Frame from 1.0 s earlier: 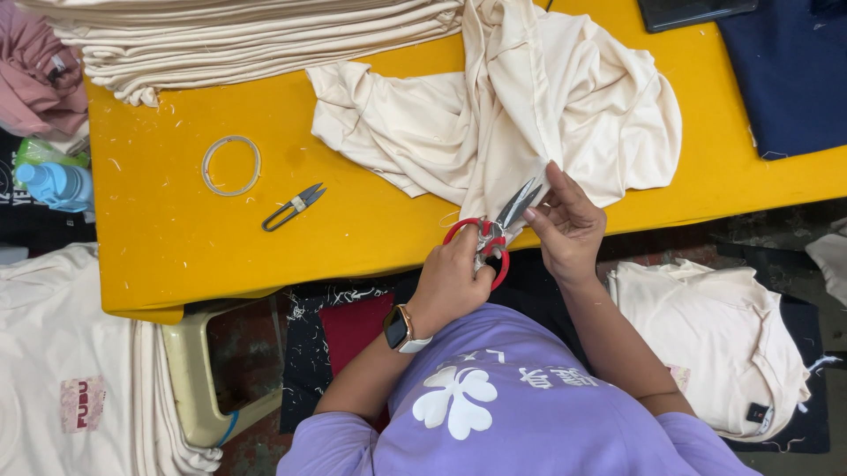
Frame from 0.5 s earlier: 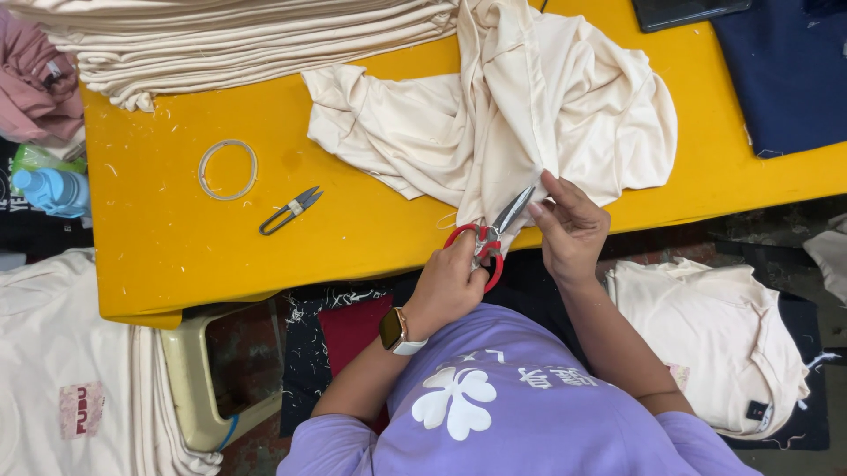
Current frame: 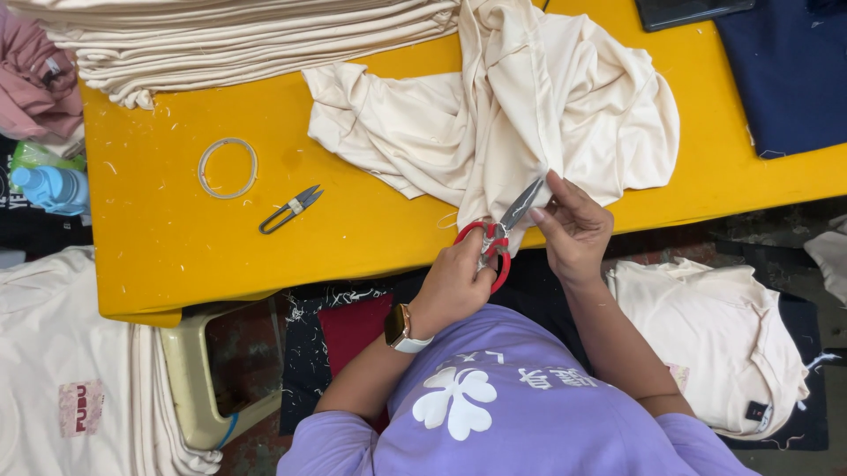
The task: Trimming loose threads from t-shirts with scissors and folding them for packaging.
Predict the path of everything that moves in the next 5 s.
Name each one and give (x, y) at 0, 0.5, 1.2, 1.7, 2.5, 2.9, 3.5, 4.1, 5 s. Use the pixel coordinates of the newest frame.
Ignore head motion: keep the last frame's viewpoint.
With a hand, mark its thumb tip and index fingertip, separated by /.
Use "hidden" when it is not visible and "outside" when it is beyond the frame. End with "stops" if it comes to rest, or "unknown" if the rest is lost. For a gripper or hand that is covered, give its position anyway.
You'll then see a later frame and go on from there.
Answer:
right hand: (532, 213)/(556, 175) (529, 214)/(557, 170) (533, 216)/(562, 172) (538, 211)/(563, 172) (531, 217)/(561, 171) (536, 214)/(564, 170) (537, 210)/(571, 155) (535, 215)/(573, 162) (533, 209)/(565, 163)

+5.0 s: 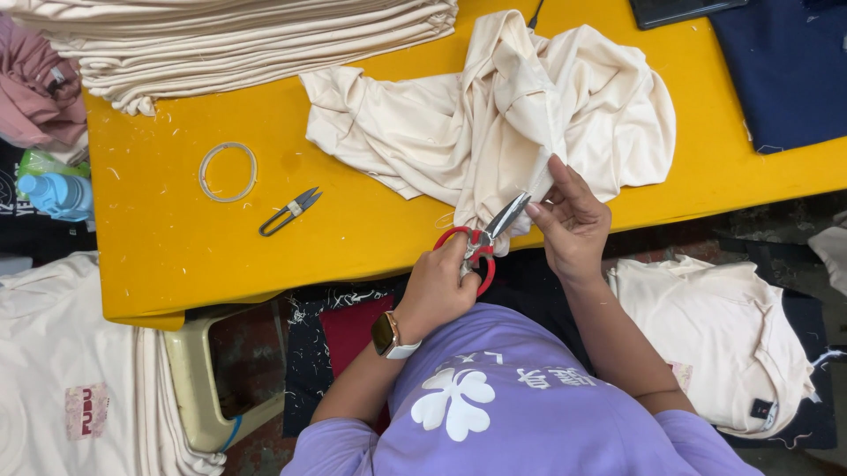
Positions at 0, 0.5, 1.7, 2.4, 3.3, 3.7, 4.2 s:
red-handled scissors: (482, 242) (491, 233) (495, 232) (500, 235) (502, 235) (502, 231) (450, 227)
left hand: (467, 277)/(469, 255) (477, 269)/(477, 244) (482, 268)/(486, 247) (487, 269)/(495, 250) (489, 273)/(491, 251) (493, 266)/(498, 241) (478, 244)/(466, 230)
right hand: (529, 207)/(559, 161) (526, 208)/(558, 161) (531, 206)/(554, 168) (537, 207)/(558, 172) (534, 214)/(559, 172) (530, 215)/(559, 166) (525, 210)/(523, 160)

